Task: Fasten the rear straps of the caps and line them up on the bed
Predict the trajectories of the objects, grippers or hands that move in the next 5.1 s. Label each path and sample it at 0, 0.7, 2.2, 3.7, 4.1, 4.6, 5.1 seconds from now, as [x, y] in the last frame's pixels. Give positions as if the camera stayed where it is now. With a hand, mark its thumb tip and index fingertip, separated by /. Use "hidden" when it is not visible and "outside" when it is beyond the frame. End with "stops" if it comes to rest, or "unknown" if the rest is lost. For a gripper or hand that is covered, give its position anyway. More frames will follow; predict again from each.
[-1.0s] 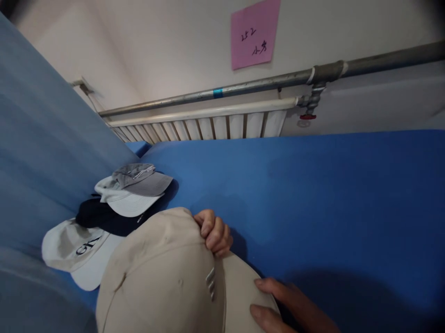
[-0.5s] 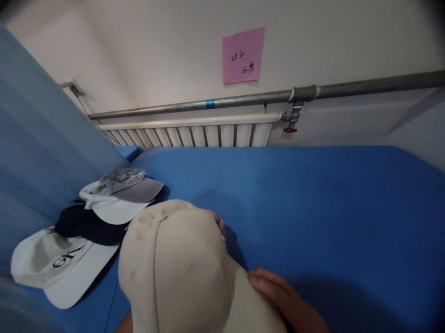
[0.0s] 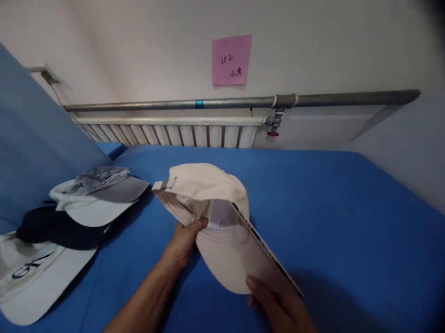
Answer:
beige baseball cap: [219, 220] [224, 223] [221, 225] [222, 224] [241, 199] [210, 229] [212, 228]
left hand: [209, 219]/[206, 210] [201, 213]/[205, 212] [213, 223]/[211, 217] [186, 205]/[182, 201] [207, 235]/[214, 232] [192, 216]/[203, 211] [187, 217]/[196, 214]
right hand: [249, 275]/[251, 300] [251, 261]/[256, 299] [249, 262]/[255, 298] [252, 260]/[258, 300] [284, 268]/[275, 239] [266, 265]/[244, 243] [270, 266]/[251, 239]

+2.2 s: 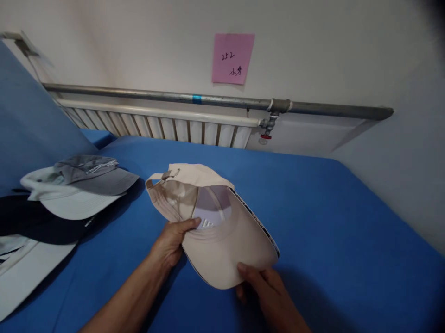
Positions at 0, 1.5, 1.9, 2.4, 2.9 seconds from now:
beige baseball cap: [212, 222] [213, 221] [233, 197] [202, 225] [203, 224]
left hand: [204, 219]/[202, 214] [178, 200]/[174, 196] [199, 231]/[205, 229] [184, 212]/[196, 207] [178, 212]/[188, 209]
right hand: [237, 258]/[240, 292] [240, 256]/[243, 294] [269, 264]/[263, 237] [252, 261]/[233, 240] [256, 261]/[240, 236]

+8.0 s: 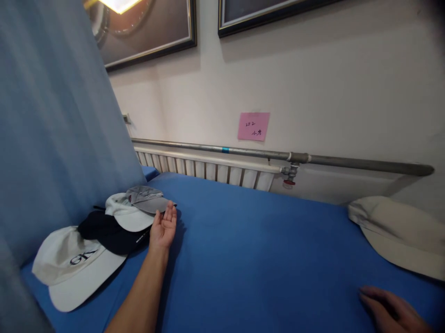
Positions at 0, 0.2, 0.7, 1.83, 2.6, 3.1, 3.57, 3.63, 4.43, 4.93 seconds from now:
gray baseball cap: [149, 199] [153, 194] [274, 302] [283, 288] [279, 298] [278, 292] [281, 293] [283, 293] [279, 293] [281, 297]
left hand: [160, 211]/[164, 205] [167, 211]/[170, 209] [222, 248]/[228, 249] [261, 288]/[267, 269] [244, 321]/[259, 316] [248, 310]/[248, 310] [250, 305]/[254, 305] [252, 309]/[256, 311] [267, 325]/outside [269, 322]/outside

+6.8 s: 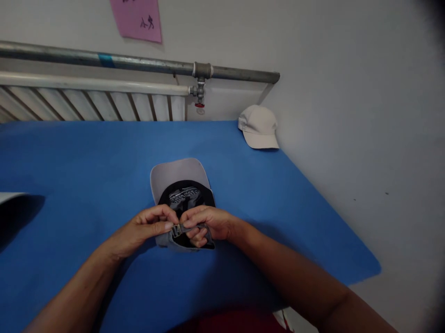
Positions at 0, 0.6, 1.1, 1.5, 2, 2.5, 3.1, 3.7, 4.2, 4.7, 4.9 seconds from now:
left hand: [174, 222]/[176, 223] [177, 221]/[175, 224] [177, 215]/[174, 219] [177, 217]/[175, 220] [174, 226]/[172, 226] [165, 227]/[164, 237] [159, 222]/[162, 223] [176, 235]/[181, 238] [177, 230]/[177, 236] [176, 230]/[176, 236] [176, 236]/[177, 237]
right hand: [185, 228]/[187, 224] [182, 230]/[184, 227] [181, 222]/[182, 219] [184, 227]/[183, 215] [182, 228]/[181, 220] [176, 238]/[178, 227] [182, 235]/[182, 226] [184, 242]/[179, 223] [182, 245]/[170, 238] [182, 235]/[176, 229] [185, 225]/[185, 222]

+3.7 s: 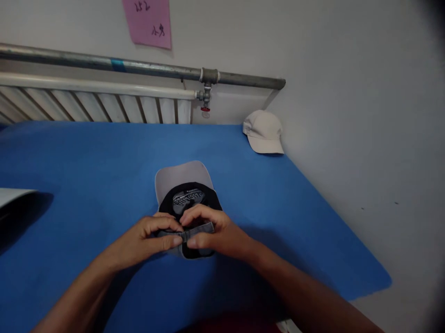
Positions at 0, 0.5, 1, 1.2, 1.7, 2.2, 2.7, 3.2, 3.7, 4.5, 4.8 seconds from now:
left hand: [181, 237]/[185, 240] [183, 232]/[182, 239] [182, 232]/[181, 238] [181, 239]/[182, 240] [182, 237]/[180, 239] [184, 234]/[183, 236] [184, 232]/[183, 234] [185, 231]/[184, 233] [187, 234]/[185, 235] [186, 233]/[183, 235] [184, 228]/[183, 231]
right hand: [190, 245]/[185, 226] [188, 248]/[176, 240] [187, 237]/[182, 232] [191, 227]/[191, 225] [190, 225]/[191, 223] [196, 228]/[194, 227] [194, 230]/[195, 227] [193, 226]/[195, 226] [197, 230]/[195, 233] [194, 229]/[192, 223] [186, 240]/[181, 230]

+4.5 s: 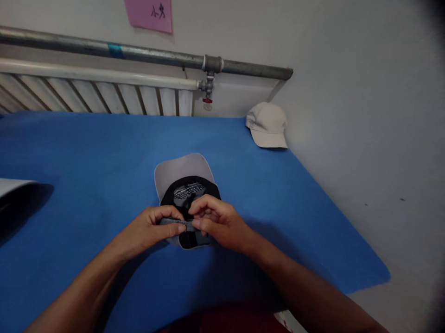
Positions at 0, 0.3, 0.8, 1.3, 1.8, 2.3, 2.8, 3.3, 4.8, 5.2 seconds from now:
gray baseball cap: [187, 198] [187, 197] [187, 197] [187, 198] [187, 198] [187, 198] [187, 199] [187, 199] [194, 214] [224, 233]
left hand: [186, 226]/[183, 228] [184, 221]/[183, 225] [184, 219]/[179, 218] [180, 219]/[183, 222] [183, 221]/[182, 228] [178, 222]/[173, 232] [169, 225]/[165, 230] [182, 236]/[182, 243] [167, 221]/[181, 211] [174, 221]/[187, 221]
right hand: [194, 223]/[192, 216] [186, 233]/[181, 223] [186, 229]/[184, 221] [186, 228]/[184, 221] [181, 233]/[179, 224] [183, 232]/[183, 228] [184, 237]/[184, 230] [193, 236]/[181, 225] [231, 237]/[228, 227] [276, 198]/[268, 196]

